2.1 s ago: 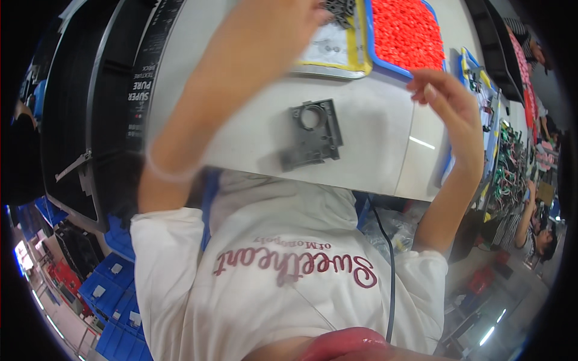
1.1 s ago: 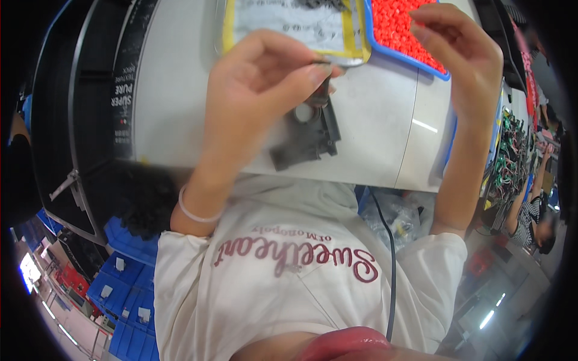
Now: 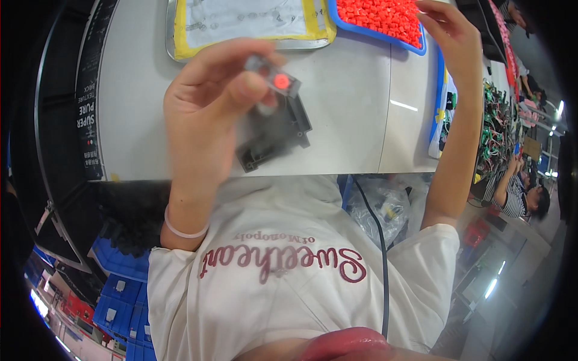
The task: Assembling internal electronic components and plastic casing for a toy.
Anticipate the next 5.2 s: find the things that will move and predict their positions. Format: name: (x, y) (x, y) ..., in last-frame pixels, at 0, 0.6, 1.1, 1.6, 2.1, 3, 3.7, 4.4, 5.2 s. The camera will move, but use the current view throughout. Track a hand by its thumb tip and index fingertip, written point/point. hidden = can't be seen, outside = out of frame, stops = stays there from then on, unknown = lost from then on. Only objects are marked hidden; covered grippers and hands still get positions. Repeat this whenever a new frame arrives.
dark gray plastic toy casing: (280, 131) (280, 131) (280, 131) (280, 131) (280, 131) (289, 144) (230, 159) (233, 175) (261, 173)
small gray button holder: (272, 77) (261, 66) (266, 73) (250, 67) (321, 106) (334, 80) (326, 119) (293, 137) hidden
small red button: (282, 81) (269, 70) (273, 75) hidden hidden hidden (321, 124) (290, 136) hidden
small red button: hidden hidden hidden (258, 68) (322, 104) hidden (334, 111) hidden hidden
left hand: (256, 84)/(264, 45) (246, 71)/(246, 42) (257, 77)/(253, 48) (260, 84)/(245, 46) (250, 116)/(267, 84) (305, 141)/(280, 97) (135, 220)/(228, 34) (155, 273)/(231, 69) (263, 246)/(244, 120)
right hand: (421, 16)/(423, 4) outside outside (279, 76)/(269, 50) (326, 110)/(305, 89) (344, 79)/(340, 56) (337, 117)/(325, 82) (298, 148)/(312, 128) (304, 175)/(305, 159)

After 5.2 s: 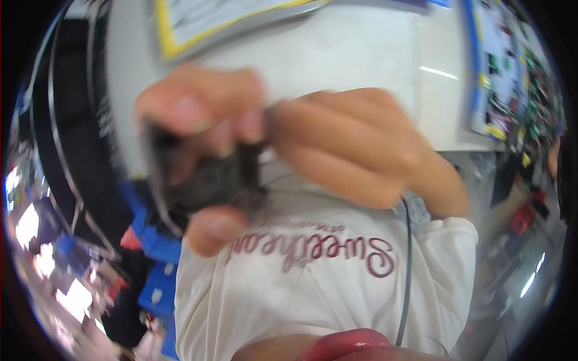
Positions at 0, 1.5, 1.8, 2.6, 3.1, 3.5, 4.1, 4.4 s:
dark gray plastic toy casing: (210, 171) (191, 135) (188, 143) (205, 206) (238, 183) (215, 208) (232, 184) (234, 180)
small gray button holder: hidden (229, 118) (231, 123) (289, 195) (330, 147) hidden hidden hidden
small red button: hidden (226, 118) (228, 123) (282, 192) (320, 144) hidden hidden hidden
small red button: hidden (233, 118) (233, 123) (294, 197) (337, 147) hidden hidden hidden
wired circuit board assembly with green speaker and gray plastic arm: hidden (431, 70) (408, 73) (437, 51) (292, 90) (255, 74) (260, 82) (258, 83)
left hand: (226, 249)/(170, 120) (150, 152)/(162, 67) (155, 153)/(168, 70) (214, 224)/(283, 68) (165, 193)/(306, 19) (169, 238)/(213, 22) (168, 213)/(205, 24) (184, 201)/(213, 24)
right hand: (305, 160)/(297, 143) (470, 29)/(460, 17) (459, 34)/(433, 16) (536, 115)/(495, 13) (415, 207)/(464, 135) (354, 136)/(374, 124) (363, 119)/(372, 104) (363, 115)/(375, 105)

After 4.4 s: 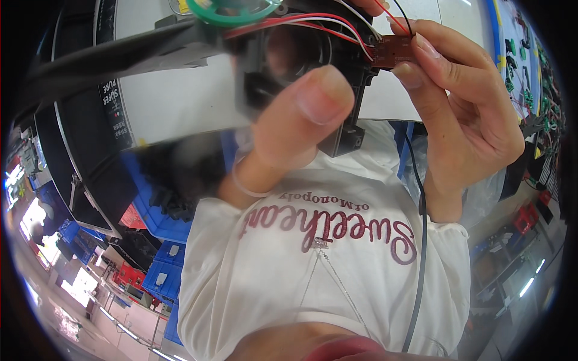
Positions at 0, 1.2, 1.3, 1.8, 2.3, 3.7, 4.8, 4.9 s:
dark gray plastic toy casing: (307, 63) (301, 61) (299, 61) (296, 70) (370, 90) (331, 45) (319, 49) (320, 52)
wired circuit board assembly with green speaker and gray plastic arm: (298, 23) (276, 32) (276, 32) (292, 86) (371, 74) (346, 49) (342, 41) (344, 44)
left hand: (206, 129)/outside (233, 118)/outside (232, 120)/outside (355, 144)/outside (274, 13)/(377, 36) outside outside outside
right hand: (407, 68)/(424, 53) (375, 70)/(378, 49) (376, 73)/(377, 50) (371, 41)/(349, 7) (433, 62)/(410, 13) (432, 100)/(432, 41) (361, 97)/(371, 88) (364, 101)/(370, 88)

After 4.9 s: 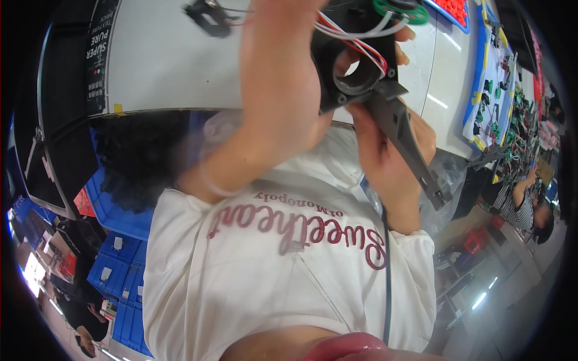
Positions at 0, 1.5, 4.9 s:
dark gray plastic toy casing: (352, 52) (365, 57) (370, 69)
wired circuit board assembly with green speaker and gray plastic arm: (368, 52) (379, 69) (387, 70)
left hand: outside (353, 51)/(373, 10) (365, 110)/outside
right hand: (362, 108)/(372, 97) (428, 157)/(402, 82) (397, 59)/(404, 35)

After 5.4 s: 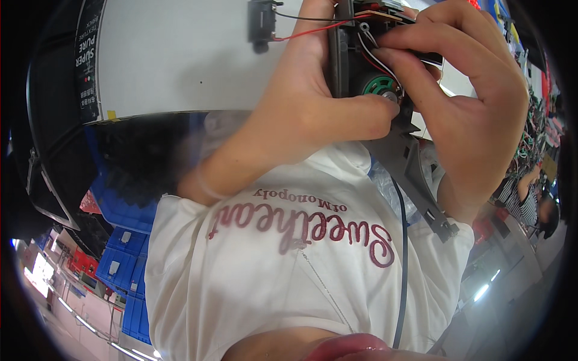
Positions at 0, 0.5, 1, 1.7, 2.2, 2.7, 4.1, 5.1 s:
dark gray plastic toy casing: (366, 63) (368, 60) (361, 62) (394, 89) (366, 63) (360, 87) (377, 90) (407, 103)
small gray button holder: hidden hidden hidden hidden (372, 8) (379, 38) (391, 29) (413, 48)
small red button: hidden hidden hidden hidden (374, 1) (381, 31) (392, 21) (414, 42)
wired circuit board assembly with green speaker and gray plastic arm: (381, 68) (373, 80) (375, 68) (395, 90) (377, 73) (377, 103) (384, 100) (413, 111)
left hand: (378, 118)/outside (370, 113)/outside (374, 117)/(382, 7) (397, 129)/(415, 57) (377, 114)/(381, 1) (369, 139)/(383, 2) (365, 135)/(391, 17) (408, 141)/(409, 37)
right hand: (409, 70)/(379, 39) (451, 86)/(424, 55) (428, 110)/(387, 45) (464, 89)/(434, 44) (449, 72)/(437, 36) (425, 87)/(432, 53) (464, 119)/(480, 19) (440, 167)/(435, 135)

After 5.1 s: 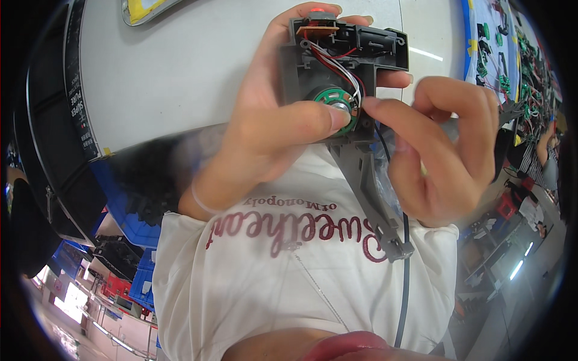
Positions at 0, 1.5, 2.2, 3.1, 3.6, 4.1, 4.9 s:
dark gray plastic toy casing: (336, 77) (291, 60) (302, 68) (303, 68) (291, 59) (295, 55) (259, 45)
small gray button holder: (320, 17) hidden (297, 15) (288, 15) (271, 13) (266, 7) hidden
small red button: (318, 11) hidden (296, 8) (286, 10) (267, 8) (263, 1) hidden
wired circuit board assembly with green speaker and gray plastic arm: (346, 83) (303, 68) (311, 80) (310, 77) (301, 68) (306, 71) (255, 80)
left hand: (336, 119)/(328, 7) (289, 108)/(275, 0) (290, 117)/(278, 5) (301, 111)/outside (308, 103)/outside (302, 95)/outside (246, 100)/outside
right hand: (409, 139)/(381, 103) (364, 112)/(332, 59) (369, 101)/(317, 66) (389, 114)/(348, 81) (402, 128)/(371, 52) (364, 316)/(363, 323) (374, 77)/(375, 73)

